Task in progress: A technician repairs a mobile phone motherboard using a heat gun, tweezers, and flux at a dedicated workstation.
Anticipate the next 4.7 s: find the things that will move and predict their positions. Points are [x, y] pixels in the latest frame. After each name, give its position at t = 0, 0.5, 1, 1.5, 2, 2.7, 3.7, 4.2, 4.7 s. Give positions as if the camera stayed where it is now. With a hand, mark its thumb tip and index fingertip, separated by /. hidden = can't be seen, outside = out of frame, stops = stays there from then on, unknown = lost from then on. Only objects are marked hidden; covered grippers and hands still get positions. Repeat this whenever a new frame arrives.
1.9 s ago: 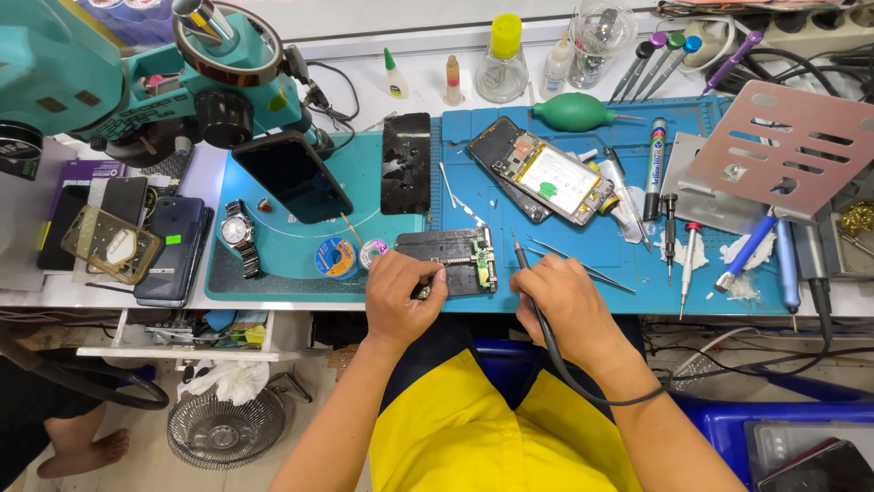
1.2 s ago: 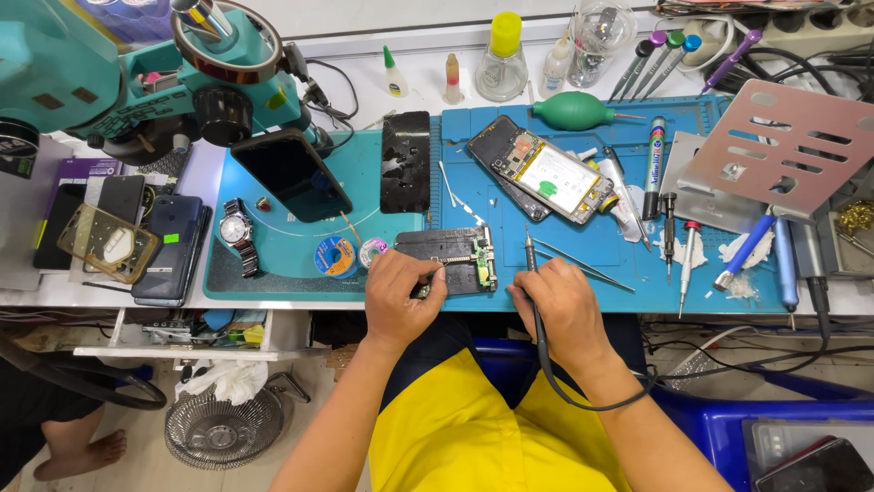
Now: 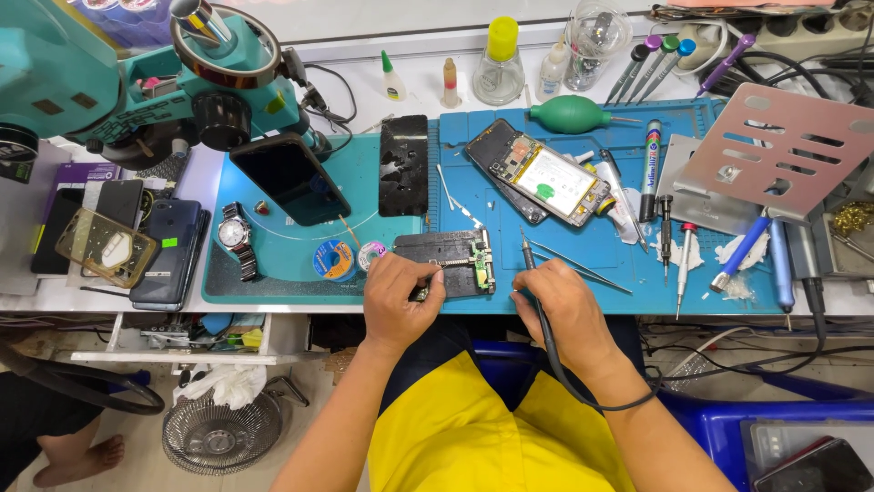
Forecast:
black soldering iron: [537, 301] [537, 301] [524, 275] [522, 274] [521, 275] [523, 277] outside outside outside
right hand: [517, 293]/[514, 292] [517, 289]/[514, 292] [493, 262]/[498, 268] [490, 259]/[496, 266] [487, 258]/[493, 267] [487, 259]/[493, 265] outside outside outside

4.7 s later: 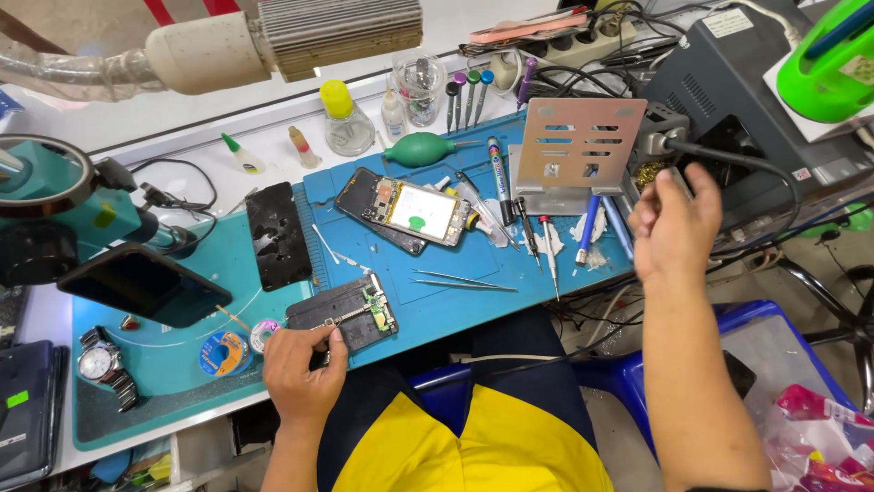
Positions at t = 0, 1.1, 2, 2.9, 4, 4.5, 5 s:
stack of dark smartphones: [736, 373] [718, 389] [564, 216] [575, 230] stops
translucent plastic compartment box: [765, 372] [765, 372] [765, 372] [765, 372] [766, 385] outside [572, 417]
left hand: [333, 332]/[332, 333] [331, 330]/[331, 330] [332, 335]/[330, 335] [333, 345]/[301, 321] [323, 347]/[295, 336] [451, 364]/[442, 341] [411, 482]/[459, 324]
right hand: [659, 177]/[683, 162] [704, 373]/[755, 376] [541, 227]/[578, 182] [736, 398]/[724, 403] [734, 402]/[763, 419] [853, 477]/outside outside/[550, 447]

